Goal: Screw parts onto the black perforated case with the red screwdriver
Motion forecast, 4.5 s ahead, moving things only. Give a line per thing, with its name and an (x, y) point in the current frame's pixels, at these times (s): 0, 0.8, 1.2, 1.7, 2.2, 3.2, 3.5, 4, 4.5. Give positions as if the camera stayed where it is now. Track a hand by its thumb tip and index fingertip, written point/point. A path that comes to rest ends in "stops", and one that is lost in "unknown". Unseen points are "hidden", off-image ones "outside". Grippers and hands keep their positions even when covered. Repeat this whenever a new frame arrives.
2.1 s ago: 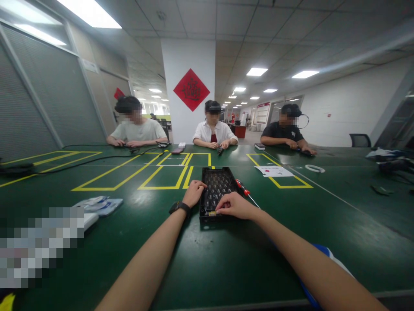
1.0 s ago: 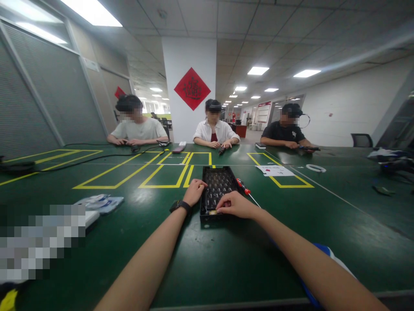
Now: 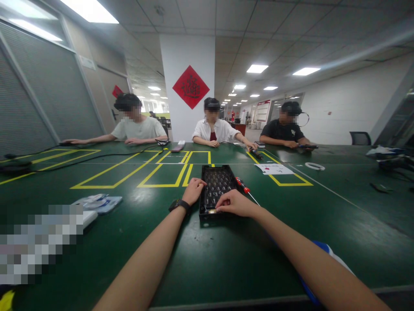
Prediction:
right hand: (218, 212)/(217, 210) (218, 211)/(217, 210) (218, 211)/(216, 209) (218, 212)/(217, 210) (218, 211)/(216, 210) (218, 211)/(216, 210) (217, 211)/(217, 210) (218, 212)/(217, 210) (219, 192)/(216, 192)

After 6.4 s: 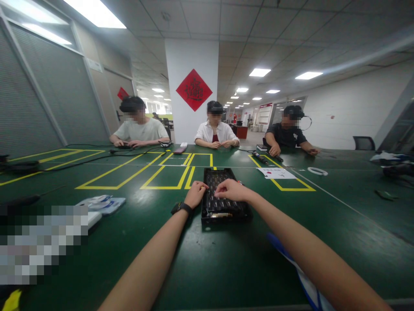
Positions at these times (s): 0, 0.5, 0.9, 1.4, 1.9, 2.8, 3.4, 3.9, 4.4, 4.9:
red and black screwdriver: (249, 188) (250, 184) (228, 178) stops
left hand: (204, 187)/(209, 189) (206, 192)/(209, 190) (213, 200)/(213, 200) (217, 206)/(217, 206) (218, 205)/(217, 204) (218, 204)/(217, 205) (220, 208)/(216, 205) stops
right hand: (220, 194)/(219, 195) (243, 182)/(245, 188) (226, 178)/(222, 180) (227, 186)/(223, 181) (229, 184)/(224, 181) (229, 184)/(223, 180) stops

